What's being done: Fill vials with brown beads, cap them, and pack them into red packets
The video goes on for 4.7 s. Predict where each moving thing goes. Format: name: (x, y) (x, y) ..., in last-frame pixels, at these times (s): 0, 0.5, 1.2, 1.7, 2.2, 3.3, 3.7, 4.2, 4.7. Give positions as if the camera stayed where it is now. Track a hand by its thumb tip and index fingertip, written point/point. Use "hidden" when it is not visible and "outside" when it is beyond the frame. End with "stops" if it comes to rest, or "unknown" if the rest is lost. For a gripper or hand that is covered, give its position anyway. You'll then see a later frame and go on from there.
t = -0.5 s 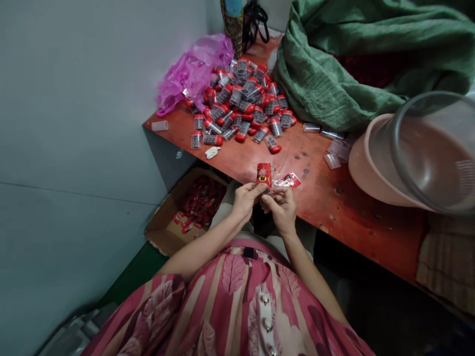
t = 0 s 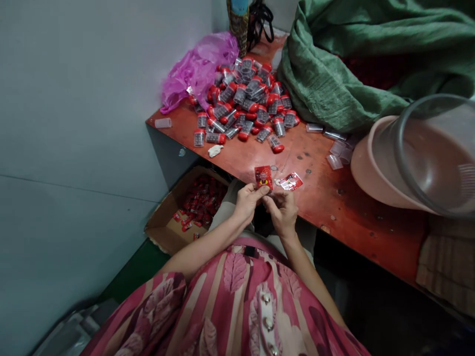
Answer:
red-capped bead vial: (275, 144) (275, 144) (275, 144) (275, 144) (275, 144) (293, 175) (307, 192) (268, 214) (277, 192)
left hand: (269, 187)/(265, 189) (263, 187)/(263, 191) (282, 191)/(286, 180) (291, 183)/(296, 177) (268, 173)/(268, 180) (264, 171)/(261, 178) (266, 172)/(265, 178) (263, 170)/(261, 174) (272, 173)/(273, 176)
right hand: (266, 199)/(275, 195) (264, 198)/(269, 195) (299, 195)/(299, 197) (305, 184)/(311, 179) (287, 176)/(296, 169) (277, 171)/(285, 171) (306, 175)/(300, 182) (271, 218)/(270, 206) (277, 194)/(286, 186)

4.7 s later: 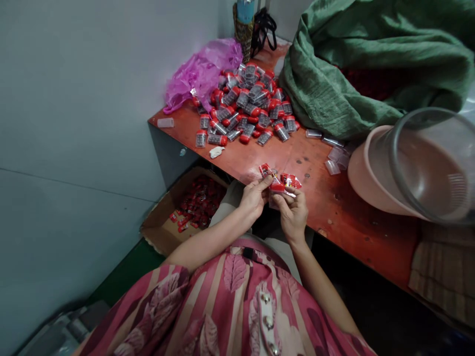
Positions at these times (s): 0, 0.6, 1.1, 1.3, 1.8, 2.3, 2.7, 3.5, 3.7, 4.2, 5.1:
red printed packet: hidden hidden hidden hidden hidden hidden hidden (234, 178) (219, 182) (198, 175) (238, 167)
red-capped bead vial: (201, 139) (201, 139) (201, 139) (201, 139) (201, 139) (201, 139) (201, 139) (201, 139) (201, 139) (201, 129) (251, 180)
left hand: (272, 175)/(273, 178) (278, 184)/(279, 183) (279, 185)/(277, 190) (280, 188)/(280, 191) (273, 189)/(272, 192) (255, 192)/(255, 186) (288, 187)/(289, 181) (235, 178)/(235, 185) (222, 179)/(223, 184) (195, 170)/(199, 174) (238, 167)/(240, 169)
right hand: (277, 197)/(286, 189) (277, 193)/(288, 191) (278, 195)/(288, 192) (280, 194)/(289, 192) (275, 197)/(280, 194) (301, 193)/(303, 192) (311, 195)/(312, 196) (232, 150)/(232, 151) (202, 137)/(206, 137) (201, 136)/(205, 135) (252, 185)/(256, 182)

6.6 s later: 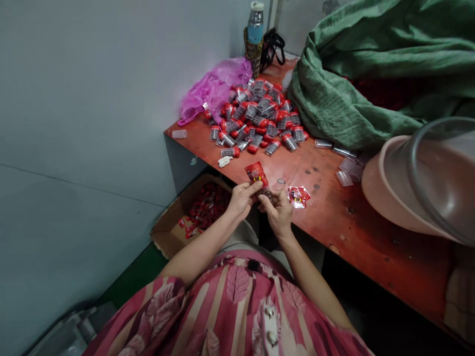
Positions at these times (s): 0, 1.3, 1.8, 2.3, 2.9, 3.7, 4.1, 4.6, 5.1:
red printed packet: (256, 175) (238, 189) hidden hidden hidden hidden hidden hidden hidden
red-capped bead vial: (262, 190) (244, 196) hidden hidden hidden hidden hidden hidden hidden
red printed packet: hidden hidden hidden hidden (261, 187) (265, 173) (276, 173) (279, 175) (280, 174)
red-capped bead vial: (289, 141) (289, 141) (289, 141) (289, 141) (288, 141) (277, 189) (281, 195) stops
left hand: (261, 183)/(261, 188) (240, 195)/(241, 196) (297, 206)/(297, 192) (301, 199)/(301, 189) (263, 186)/(260, 192) (265, 169)/(265, 174) (282, 179)/(280, 182) (286, 185)/(283, 191) (287, 189)/(286, 195)
right hand: (262, 197)/(268, 194) (251, 204)/(257, 199) (316, 204)/(314, 204) (308, 193)/(313, 184) (285, 150)/(292, 145) (281, 195)/(279, 191) (287, 199)/(286, 192) (289, 199)/(290, 194) (290, 197)/(291, 195)

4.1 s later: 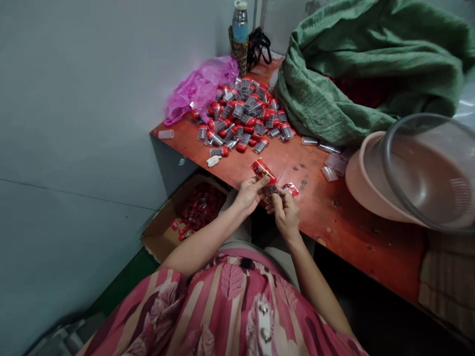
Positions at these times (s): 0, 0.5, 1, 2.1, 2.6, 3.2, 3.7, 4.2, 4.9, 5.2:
red printed packet: (263, 171) (266, 173) (267, 172) (215, 188) hidden hidden hidden hidden hidden hidden
red-capped bead vial: (270, 193) (271, 194) (271, 190) (218, 196) hidden hidden hidden hidden hidden hidden
red printed packet: hidden hidden hidden hidden hidden (276, 187) (248, 183) (224, 173) (240, 172) (248, 172)
red-capped bead vial: (260, 145) (260, 145) (260, 145) (260, 145) (260, 145) (260, 145) (260, 145) (260, 147) (255, 189) (259, 189)
left hand: (269, 177)/(267, 180) (272, 183)/(270, 188) (274, 186)/(273, 193) (215, 196)/(223, 199) (288, 195)/(292, 188) (279, 185)/(279, 181) (249, 181)/(249, 188) (224, 172)/(225, 176) (240, 171)/(244, 177) (251, 174)/(252, 181)
right hand: (275, 196)/(274, 190) (276, 196)/(278, 191) (278, 194)/(279, 192) (269, 199)/(270, 196) (303, 204)/(300, 205) (283, 182)/(288, 173) (277, 162)/(288, 160) (257, 147)/(262, 152) (255, 196)/(261, 195) (259, 196)/(265, 195)

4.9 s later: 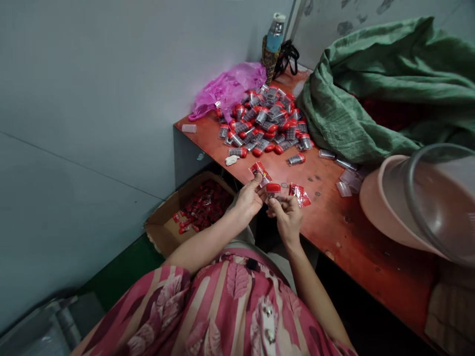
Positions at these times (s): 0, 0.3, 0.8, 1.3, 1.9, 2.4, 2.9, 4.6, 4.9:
red printed packet: (260, 174) (269, 175) (273, 178) (276, 178) (280, 180) (279, 180) (262, 189) hidden hidden
red-capped bead vial: (272, 193) (276, 193) (278, 196) (279, 197) (281, 197) (279, 196) (265, 198) hidden hidden
red-capped bead vial: (296, 159) (296, 159) (296, 159) (296, 159) (296, 159) (296, 159) (296, 159) hidden (282, 187)
left hand: (262, 173)/(263, 179) (272, 177)/(271, 184) (281, 186)/(280, 189) (284, 188)/(285, 190) (290, 191)/(287, 194) (280, 187)/(278, 192) (264, 198)/(264, 200) (262, 174)/(260, 178) (261, 171)/(261, 175)
right hand: (273, 199)/(278, 199) (277, 200)/(282, 200) (278, 201)/(283, 200) (280, 202)/(284, 202) (282, 204)/(288, 204) (282, 203)/(282, 198) (267, 203)/(273, 199) unknown

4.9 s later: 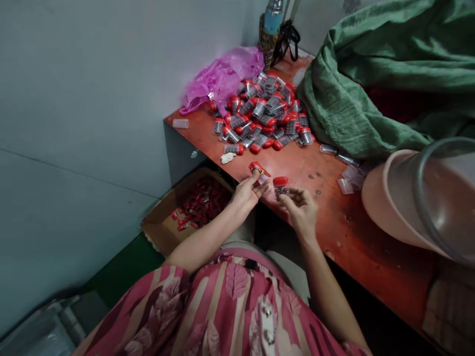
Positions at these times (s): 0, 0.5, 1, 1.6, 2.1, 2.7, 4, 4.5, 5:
red printed packet: (259, 174) (279, 176) (284, 176) (281, 178) (280, 175) (275, 182) hidden hidden hidden
red-capped bead vial: (281, 188) (287, 198) (290, 200) (286, 198) (284, 195) (279, 203) hidden hidden hidden
red printed packet: hidden hidden hidden hidden hidden hidden hidden (294, 189) (258, 182)
stack of empty red packets: (305, 197) (305, 197) (305, 197) (305, 197) (305, 197) (305, 197) (306, 197) (304, 191) (290, 190)
left hand: (259, 170)/(259, 174) (282, 180)/(279, 182) (292, 188)/(290, 190) (291, 190)/(291, 193) (281, 186)/(284, 190) (283, 195)/(279, 194) (299, 200)/(304, 194) (296, 191)/(294, 194) (262, 181)/(259, 186)
right hand: (284, 193)/(288, 188) (285, 205)/(290, 199) (289, 203)/(290, 199) (286, 203)/(287, 198) (283, 206)/(285, 198) (278, 212)/(281, 205) (323, 210)/(320, 207) (300, 190)/(304, 182) (292, 157)/(289, 152)

